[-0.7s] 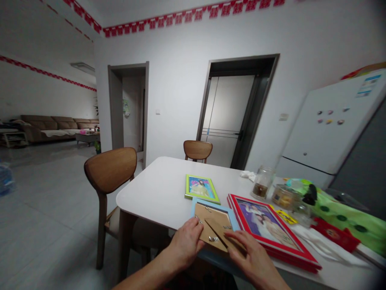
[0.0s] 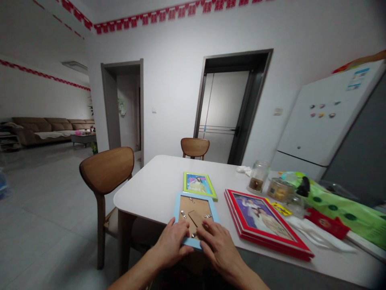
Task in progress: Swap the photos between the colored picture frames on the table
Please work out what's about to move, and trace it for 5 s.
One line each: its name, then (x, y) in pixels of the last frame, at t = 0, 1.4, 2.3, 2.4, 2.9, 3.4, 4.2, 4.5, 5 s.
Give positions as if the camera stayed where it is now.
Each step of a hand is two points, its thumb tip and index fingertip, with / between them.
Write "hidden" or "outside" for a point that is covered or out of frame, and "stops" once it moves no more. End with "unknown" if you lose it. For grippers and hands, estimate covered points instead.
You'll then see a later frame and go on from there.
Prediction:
light blue picture frame: (198, 218) (197, 218) (198, 227) (197, 228) (200, 226) (206, 206) (199, 230) (198, 229) (211, 197)
brown backing board with stand: (197, 217) (196, 215) (198, 227) (197, 229) (199, 226) (204, 206) (199, 231) (198, 229) (204, 191)
left hand: (193, 251)/(192, 236) (192, 250)/(191, 235) (194, 262)/(189, 244) (194, 263)/(191, 245) (198, 266)/(197, 239) (200, 238)/(202, 219) (201, 276)/(203, 244) (199, 276)/(202, 244) (211, 215)/(207, 211)
right hand: (203, 241)/(196, 230) (188, 217)/(183, 215) (193, 202)/(193, 206) (193, 201)/(194, 205) (195, 196)/(197, 200) (214, 201)/(210, 199) (192, 205)/(194, 207) (191, 199)/(194, 203) (209, 211)/(197, 212)

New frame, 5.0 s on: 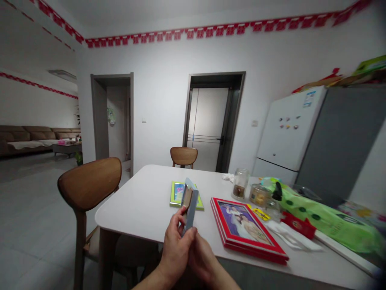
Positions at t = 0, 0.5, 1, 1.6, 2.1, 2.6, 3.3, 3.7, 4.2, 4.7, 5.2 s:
light blue picture frame: (191, 208) (242, 212) (243, 222) stops
couple photo with cream reverse: hidden (243, 212) (236, 218) (241, 220) stops
lime green picture frame: (183, 194) (183, 194) (183, 194) (184, 206) (185, 196) (181, 228) (181, 229) stops
photo of woman in gown with cream reverse: (180, 193) (180, 193) (180, 193) (183, 205) hidden hidden hidden hidden hidden hidden hidden
left hand: (192, 227)/(189, 222) (227, 230)/(222, 211) (205, 231)/(199, 214) (185, 243)/(184, 220) (183, 217)/(180, 201) (168, 246)/(158, 224) (172, 261)/(171, 250) (172, 262)/(171, 248) (173, 264)/(171, 242) (172, 262)/(170, 248) (171, 262)/(170, 247)
right hand: (192, 223)/(182, 224) (259, 214)/(252, 211) (230, 209)/(228, 202) (190, 227)/(182, 218) (200, 218)/(198, 210) (185, 235)/(185, 223) (180, 241)/(177, 243) (170, 223)/(168, 224) (179, 211)/(180, 212) (184, 212)/(180, 208) (197, 224)/(193, 227)

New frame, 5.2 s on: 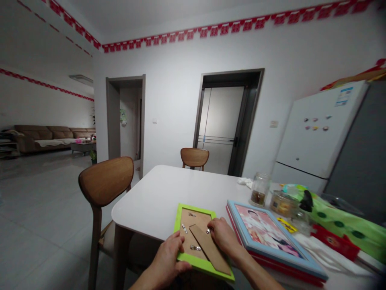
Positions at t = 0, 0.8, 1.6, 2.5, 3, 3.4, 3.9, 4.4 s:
brown backing board with stand: (201, 237) (197, 223) (159, 223) (152, 219) stops
photo of woman in gown with cream reverse: hidden hidden (202, 231) (173, 225) (174, 226) (173, 205) (203, 222) (204, 232)
left hand: (188, 268)/(186, 252) (183, 233)/(182, 217) (156, 221)/(157, 211) (156, 233)/(157, 215) (170, 251)/(181, 234) (166, 216)/(170, 208) (187, 229)/(180, 215) (194, 263)/(192, 240)
right hand: (214, 230)/(209, 233) (200, 225)/(198, 217) (221, 232)/(222, 221) (223, 241)/(222, 230) (214, 241)/(212, 232) (206, 234)/(202, 224) (215, 220)/(208, 215) (215, 224)/(211, 224)

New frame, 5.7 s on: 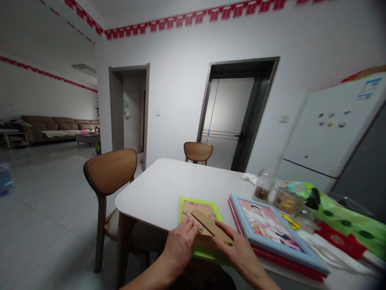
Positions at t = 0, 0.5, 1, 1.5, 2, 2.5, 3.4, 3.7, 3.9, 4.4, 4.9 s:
lime green picture frame: (201, 226) (202, 224) (198, 222) (198, 222) (200, 228) (199, 226) (200, 235) (200, 230) (198, 219) (197, 191) (273, 211)
brown backing board with stand: (201, 221) (204, 223) (199, 221) (199, 220) (200, 227) (197, 222) (198, 233) (203, 229) (207, 219) hidden hidden
photo of woman in gown with cream reverse: hidden hidden hidden hidden hidden hidden hidden hidden hidden (198, 190) (270, 210)
left hand: (192, 231)/(200, 224) (202, 262)/(202, 243) (193, 255)/(193, 240) (192, 253)/(193, 239) (190, 255)/(191, 240) (190, 257)/(191, 243) (191, 273)/(192, 244) (200, 254)/(206, 250) (199, 257)/(204, 227) (193, 200)/(193, 194) (249, 214)/(236, 204)
right hand: (213, 234)/(212, 219) (217, 245)/(213, 232) (201, 246)/(194, 240) (199, 252)/(194, 242) (213, 224)/(212, 232) (186, 222)/(182, 225) (196, 204)/(197, 206) (212, 206)/(208, 206) (218, 218)/(214, 216) (216, 218)/(209, 218) (294, 218)/(289, 220)

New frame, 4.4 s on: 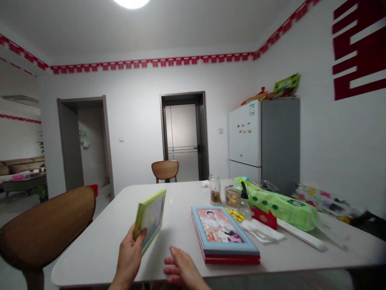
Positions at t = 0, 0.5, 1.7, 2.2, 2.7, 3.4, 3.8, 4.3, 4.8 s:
light blue picture frame: (219, 226) (219, 226) (168, 221) (155, 213) stops
lime green picture frame: (151, 221) (215, 217) (167, 207) (158, 214) (158, 214) (161, 210) (161, 221) (169, 259) (170, 271)
brown backing board with stand: hidden hidden hidden hidden hidden hidden hidden (170, 259) (170, 270)
photo of woman in gown with cream reverse: (153, 219) (215, 216) (167, 207) (159, 212) (159, 212) (159, 209) (161, 219) hidden hidden
red picture frame: (223, 256) (223, 256) (169, 226) (161, 228) stops
red picture frame: (224, 262) (224, 262) (169, 230) (161, 231) stops
left hand: (146, 233)/(147, 225) (199, 228)/(191, 220) (151, 230)/(146, 217) (163, 194)/(155, 175) (146, 182)/(157, 200) unknown
right hand: (171, 244)/(169, 247) (230, 218)/(228, 220) unknown

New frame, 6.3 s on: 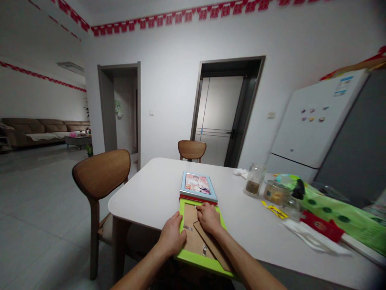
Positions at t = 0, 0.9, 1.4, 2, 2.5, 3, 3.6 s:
lime green picture frame: (203, 234) (203, 231) (203, 232) (203, 233) (205, 242) (205, 233) (208, 231)
brown backing board with stand: (202, 234) (202, 229) (202, 232) (202, 231) (199, 221) (160, 212) (159, 216)
left hand: (183, 232)/(184, 216) (183, 231)/(182, 215) (183, 232)/(182, 215) (183, 231)/(184, 216) (186, 219)/(186, 216) (152, 206)/(150, 211) (223, 257)/(219, 227)
right hand: (198, 209)/(196, 209) (190, 223)/(188, 222) (206, 252)/(201, 250) (205, 237)/(202, 223) (203, 226)/(199, 214) (220, 230)/(223, 218) (226, 220)/(230, 208)

